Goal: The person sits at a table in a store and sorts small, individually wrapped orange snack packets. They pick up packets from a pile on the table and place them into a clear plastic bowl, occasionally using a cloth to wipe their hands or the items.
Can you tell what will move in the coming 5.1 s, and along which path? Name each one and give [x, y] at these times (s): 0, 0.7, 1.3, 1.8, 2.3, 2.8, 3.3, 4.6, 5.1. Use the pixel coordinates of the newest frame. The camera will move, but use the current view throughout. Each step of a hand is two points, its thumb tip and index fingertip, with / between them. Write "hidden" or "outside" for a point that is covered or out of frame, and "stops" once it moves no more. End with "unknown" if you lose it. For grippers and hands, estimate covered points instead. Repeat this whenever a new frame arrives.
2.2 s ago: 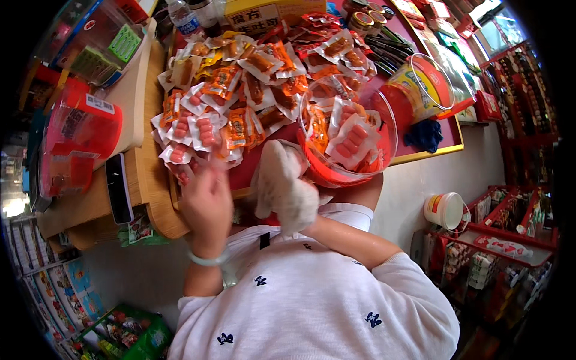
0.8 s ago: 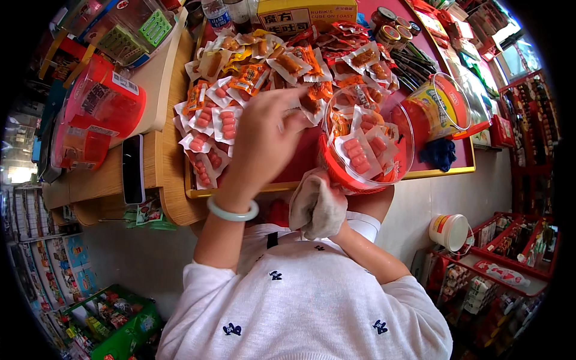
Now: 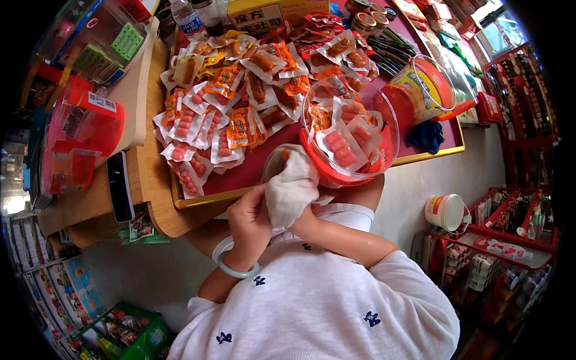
grey-white wiping cloth: [290, 184] [292, 183] [304, 202] [298, 190] [291, 181] [296, 197] [382, 220] [453, 128] [402, 135]
clear plastic tub with red label: [348, 135] [348, 135] [348, 135] [348, 135] [348, 135] [348, 135] [348, 135] [402, 84] [349, 119]
orange sausage snack packet: [284, 158] [270, 191] [350, 121] [350, 121] [350, 121] [350, 121] [350, 121] hidden hidden
orange sausage snack packet: [224, 144] [224, 144] [224, 144] [236, 125] [271, 183] [247, 154] hidden hidden hidden
left hand: [270, 194]/[272, 183] [251, 195]/[250, 189] [292, 123]/[288, 108] [238, 139]/[238, 137] [269, 198]/[273, 192] [239, 178]/[250, 166] [358, 152]/[359, 148] [361, 49]/[329, 59] [302, 109]/[287, 127]
right hand: [264, 200]/[262, 188] [271, 183]/[272, 175] [297, 193]/[291, 180] [288, 191]/[285, 174] [272, 184]/[274, 177] [283, 189]/[281, 181] [356, 206]/[365, 205] [452, 106]/[453, 96] [402, 120]/[401, 115]

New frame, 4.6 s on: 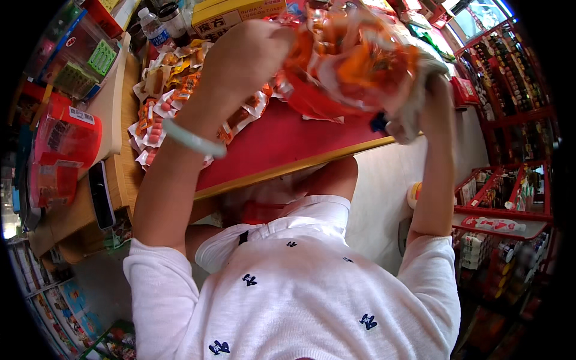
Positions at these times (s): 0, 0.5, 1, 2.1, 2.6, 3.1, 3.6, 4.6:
grey-white wiping cloth: [412, 103] [363, 118] [358, 117] [344, 93] [386, 167] [303, 194] [255, 198] [343, 195]
clear plastic tub with red label: [347, 65] [305, 108] [303, 117] [299, 108] stops
orange sausage snack packet: hidden hidden hidden hidden [197, 139] [190, 154] [215, 162] [311, 190]
left hand: [297, 37]/[274, 52] [258, 102]/[247, 122] [257, 122]/[245, 142] [314, 126]/[312, 99] [212, 153]/[205, 143] [200, 162]/[197, 162] [232, 208]/[228, 205] [309, 195]/[298, 192]
right hand: [408, 82]/[409, 73] [361, 104]/[360, 100] [355, 105]/[356, 102] [342, 93]/[338, 79] [368, 158]/[381, 131] [281, 198]/[270, 166] [232, 207]/[225, 193] [304, 191]/[310, 176]

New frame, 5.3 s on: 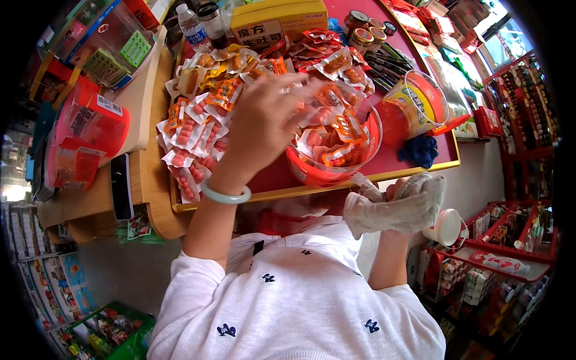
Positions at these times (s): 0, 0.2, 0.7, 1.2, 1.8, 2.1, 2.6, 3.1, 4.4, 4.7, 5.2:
grey-white wiping cloth: [399, 207] [399, 205] [344, 211] [348, 209] [397, 207] [377, 212] [288, 208] [311, 209] [363, 224] [338, 226] [293, 192]
orange sausage snack packet: [247, 142] [247, 142] [226, 139] [328, 210] [340, 118] [340, 118] [340, 118] [340, 118] hidden hidden hidden
orange sausage snack packet: [237, 168] [237, 168] [237, 168] [237, 168] [237, 168] [237, 168] [269, 176] [290, 219] [324, 140] stops
orange sausage snack packet: hidden hidden hidden hidden hidden hidden hidden hidden hidden [202, 111] [271, 183]
left hand: [312, 103]/[312, 86] [244, 116]/[238, 111] [216, 154]/[227, 144] [301, 227]/[315, 215] [338, 147]/[332, 113] [228, 164]/[215, 172] [279, 217]/[276, 210] [297, 244]/[292, 241] [202, 95]/[196, 86] [212, 118]/[199, 112] [270, 209]/[276, 198]
right hand: [419, 201]/[413, 187] [403, 200]/[400, 188] [310, 203]/[324, 186] [314, 200]/[322, 185] [388, 188]/[394, 172] [357, 200]/[370, 169] [263, 197]/[271, 161] [285, 206]/[288, 196] [336, 210]/[357, 211] [316, 210]/[333, 222] [264, 179]/[280, 149]

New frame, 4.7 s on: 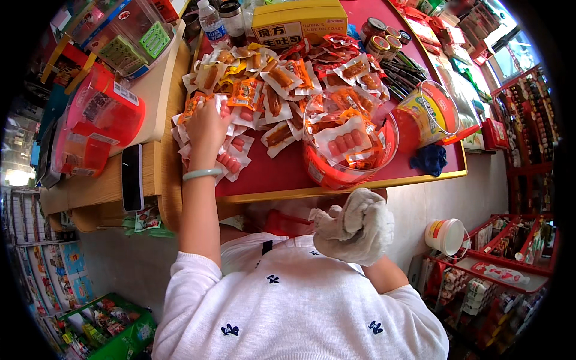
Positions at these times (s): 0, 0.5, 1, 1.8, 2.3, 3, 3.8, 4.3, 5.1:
grey-white wiping cloth: [355, 227] [311, 192] [367, 199] [406, 216] [376, 211] [376, 213] [403, 216] [378, 208] [361, 216]
orange sausage snack packet: [220, 106] [292, 181] [332, 217] [344, 150] stops
orange sausage snack packet: [244, 93] [244, 93] [244, 93] [271, 101] [233, 100] [361, 218] [366, 121] stops
left hand: [229, 115]/[216, 108] [288, 207]/[295, 196] [311, 215]/[309, 221] [278, 96]/[273, 88] [218, 104]/[224, 99] [347, 225]/[355, 215] [245, 128]/[244, 109] [232, 118]/[226, 121] [243, 111]/[235, 116]
right hand: [334, 210]/[351, 223] [283, 177]/[301, 148] [333, 193]/[348, 181] [391, 203]/[403, 186] [338, 217]/[349, 190] [351, 203]/[360, 200] [389, 201]/[400, 194] [359, 207]/[374, 190] [335, 207]/[349, 174]

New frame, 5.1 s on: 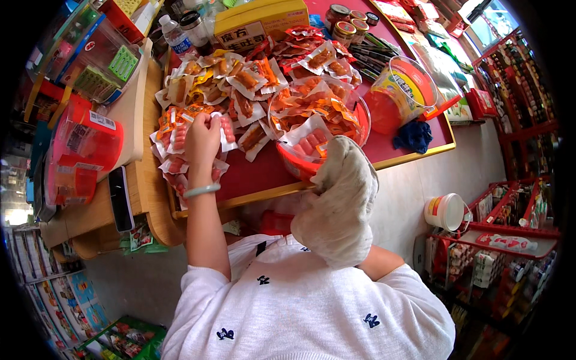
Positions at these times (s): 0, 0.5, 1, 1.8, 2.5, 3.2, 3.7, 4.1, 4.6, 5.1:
grey-white wiping cloth: [340, 205] [347, 214] [387, 195] [381, 144] [400, 138] [411, 139] [377, 151] [376, 147] [386, 144] [400, 158]
clear plastic tub with red label: [319, 128] [319, 128] [319, 128] [319, 128] [331, 132] [334, 124] [320, 137] [321, 137] [331, 132] [339, 132]
orange sausage snack packet: [226, 130] [330, 204] [353, 216] hidden hidden hidden hidden hidden hidden hidden
left hand: [217, 117]/[210, 124] [322, 223]/[321, 221] [328, 216]/[321, 212] [354, 152]/[341, 135] [273, 119]/[265, 133] [278, 117]/[271, 134] [272, 123]/[271, 129] [281, 129]/[275, 141] [289, 123]/[279, 134] [264, 179]/[273, 199]
right hand: [313, 200]/[322, 165] [306, 212]/[313, 184] [353, 193]/[368, 176] [363, 133]/[369, 126] [384, 137]/[387, 122] [397, 144]/[399, 133] [364, 142]/[369, 137] [360, 138]/[365, 133] [375, 138]/[374, 131] [400, 146]/[400, 137]

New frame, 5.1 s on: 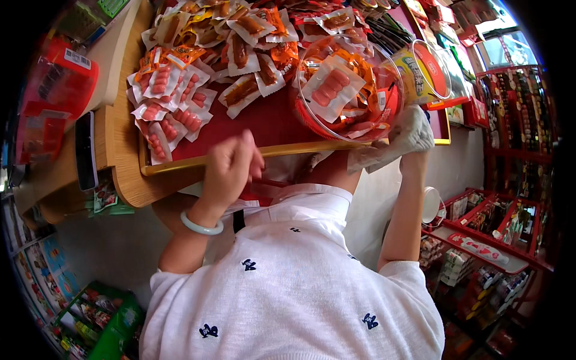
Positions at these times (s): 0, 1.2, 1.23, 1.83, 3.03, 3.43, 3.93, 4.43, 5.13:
grey-white wiping cloth: [400, 139] [375, 149] [375, 149] [378, 164] [419, 154] [397, 153] [307, 235] [309, 210] [353, 201]
red plastic stool: [261, 193] [276, 233] [278, 232] [292, 247] [292, 247] [292, 247] [292, 247] [282, 245] [265, 204]
orange sausage snack packet: [261, 166] [261, 166] [261, 166] hidden [264, 164] [283, 169] [283, 231] [312, 216] [346, 218]
left hand: [253, 135]/[259, 161] [271, 219]/[269, 220] [267, 215]/[266, 216] [260, 198]/[259, 198] [267, 168]/[265, 165] [277, 177]/[279, 176] [273, 238]/[273, 232] [293, 265]/[291, 246] [269, 220]/[269, 210]
right hand: [403, 127]/[405, 118] [386, 121]/[385, 116] [386, 120]/[386, 116] [393, 126]/[392, 123] [433, 125]/[429, 123] [412, 118]/[412, 112] [293, 229]/[292, 217] [298, 210]/[306, 205] [337, 197]/[344, 195]

